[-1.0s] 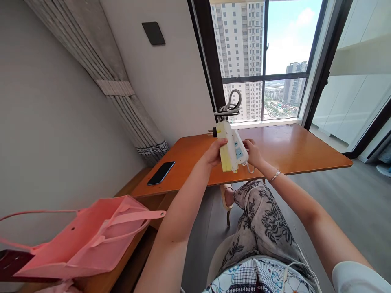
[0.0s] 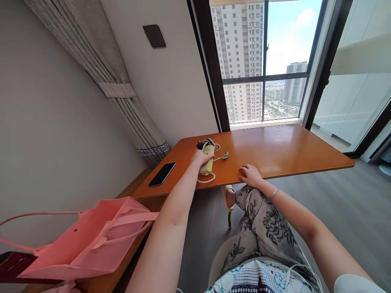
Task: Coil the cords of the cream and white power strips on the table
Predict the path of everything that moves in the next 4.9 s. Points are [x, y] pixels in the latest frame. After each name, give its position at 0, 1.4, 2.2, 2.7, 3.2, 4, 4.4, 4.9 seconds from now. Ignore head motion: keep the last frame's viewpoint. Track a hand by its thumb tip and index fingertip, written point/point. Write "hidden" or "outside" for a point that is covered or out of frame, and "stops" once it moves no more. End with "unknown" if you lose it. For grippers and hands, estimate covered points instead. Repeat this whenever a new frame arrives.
cream power strip with black cord: [208, 160] hidden [168, 170] stops

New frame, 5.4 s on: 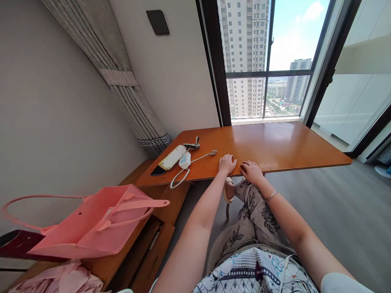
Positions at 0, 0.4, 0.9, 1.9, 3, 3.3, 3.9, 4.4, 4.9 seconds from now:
cream power strip with black cord: [172, 158] [172, 158] [172, 158] [176, 153] [181, 153] [181, 153] [183, 153] [211, 141] [238, 147]
white power strip with white cord: [185, 161] [185, 161] [185, 161] [185, 161] [187, 160] [187, 159] [188, 159] [218, 147] [239, 154]
left hand: [235, 159]/[234, 156] [235, 159]/[233, 157] [235, 159]/[234, 157] [192, 157]/[173, 151] [191, 158]/[179, 151] [190, 160]/[177, 152] [191, 160]/[178, 155] [216, 151]/[208, 143] [231, 160]/[230, 149]
right hand: [240, 170]/[239, 166] [240, 170]/[239, 166] [240, 169]/[240, 166] [240, 170]/[239, 166] [240, 169]/[239, 166] [240, 169]/[239, 166] [240, 170]/[239, 167] [243, 160]/[242, 158] [267, 138]/[260, 141]

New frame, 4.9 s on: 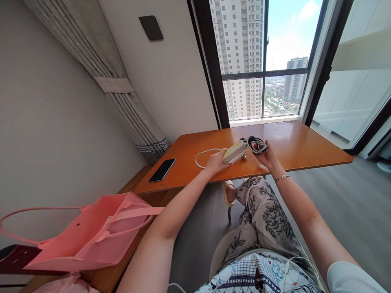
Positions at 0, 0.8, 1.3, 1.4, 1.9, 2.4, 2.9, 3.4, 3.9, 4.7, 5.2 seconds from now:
cream power strip with black cord: [234, 151] [234, 157] [234, 158] [229, 166] stops
white power strip with white cord: [237, 157] [232, 154] [229, 155] stops
left hand: [231, 163]/[229, 151] [226, 166]/[227, 159] [239, 163]/[235, 147] [247, 165]/[244, 144] [254, 164]/[253, 145] [254, 161]/[250, 145] [247, 153]/[245, 146] [246, 150]/[244, 145] [249, 149]/[245, 143] [259, 144]/[258, 136] [246, 165]/[242, 152]
right hand: [266, 139]/[259, 143] [254, 151]/[255, 147] [250, 155]/[253, 147] [249, 157]/[252, 148] [250, 157]/[251, 148] [253, 158]/[254, 148] [256, 156]/[256, 153] [248, 163]/[252, 151] [256, 155]/[258, 151] [258, 150]/[258, 149] [275, 146]/[270, 149]

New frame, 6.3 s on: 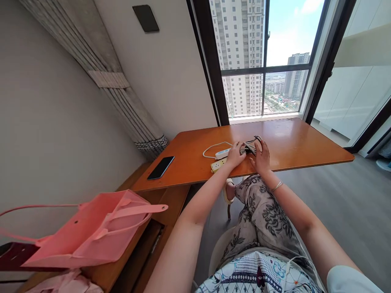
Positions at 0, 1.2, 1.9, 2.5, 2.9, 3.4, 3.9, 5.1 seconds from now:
cream power strip with black cord: [221, 164] [212, 158] [220, 150] [210, 146] [211, 149] [211, 149] [209, 153] [213, 148]
left hand: [244, 154]/[245, 144] [238, 149]/[235, 152] [219, 123]/[220, 132] [191, 120]/[196, 130] [197, 123]/[201, 132] [194, 124]/[200, 133] [193, 128]/[198, 136] [196, 123]/[202, 133]
right hand: [251, 157]/[252, 144] [280, 143]/[283, 144] [268, 142]/[270, 139] [292, 124]/[294, 125] [289, 117]/[289, 121] [261, 141]/[261, 139] [268, 138]/[268, 142] [267, 169]/[266, 168]

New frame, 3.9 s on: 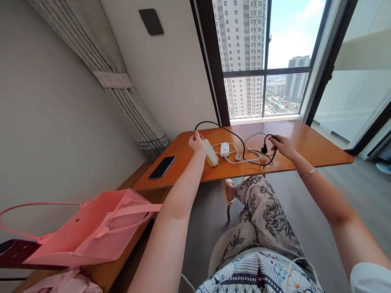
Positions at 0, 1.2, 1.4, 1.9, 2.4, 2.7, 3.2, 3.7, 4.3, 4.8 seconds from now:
cream power strip with black cord: [210, 153] [214, 149] [215, 149] [217, 149] [222, 148] [229, 148] [226, 153] [225, 155] [226, 156] [233, 155]
left hand: [195, 128]/[200, 136] [198, 124]/[203, 133] [200, 124]/[204, 133] [205, 122]/[209, 132] [209, 120]/[214, 132] [213, 123]/[218, 133] [219, 127]/[221, 136] [219, 128]/[221, 137] [218, 128]/[221, 138] [229, 129]/[232, 138]
right hand: [268, 139]/[269, 143] [267, 170]/[266, 169] [256, 166]/[253, 159] [231, 165]/[236, 161] [236, 122]/[234, 122] [250, 108]/[242, 92] [262, 139]/[267, 119] [248, 152]/[251, 136] [244, 161]/[244, 162] [255, 140]/[253, 143]

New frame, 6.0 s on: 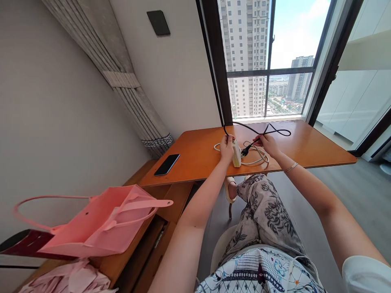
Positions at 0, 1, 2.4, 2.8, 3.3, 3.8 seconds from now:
cream power strip with black cord: [236, 155] [237, 155] [242, 163] [250, 169] [246, 169] [253, 190]
left hand: [231, 133]/[233, 139] [240, 136]/[239, 139] [237, 128]/[240, 138] [257, 143]/[255, 151] [245, 138]/[247, 147] [249, 141]/[251, 162]
right hand: [259, 135]/[256, 139] [274, 142]/[274, 140] [263, 152]/[257, 147] [253, 156]/[252, 150] [261, 163]/[256, 162] [262, 145]/[256, 135]

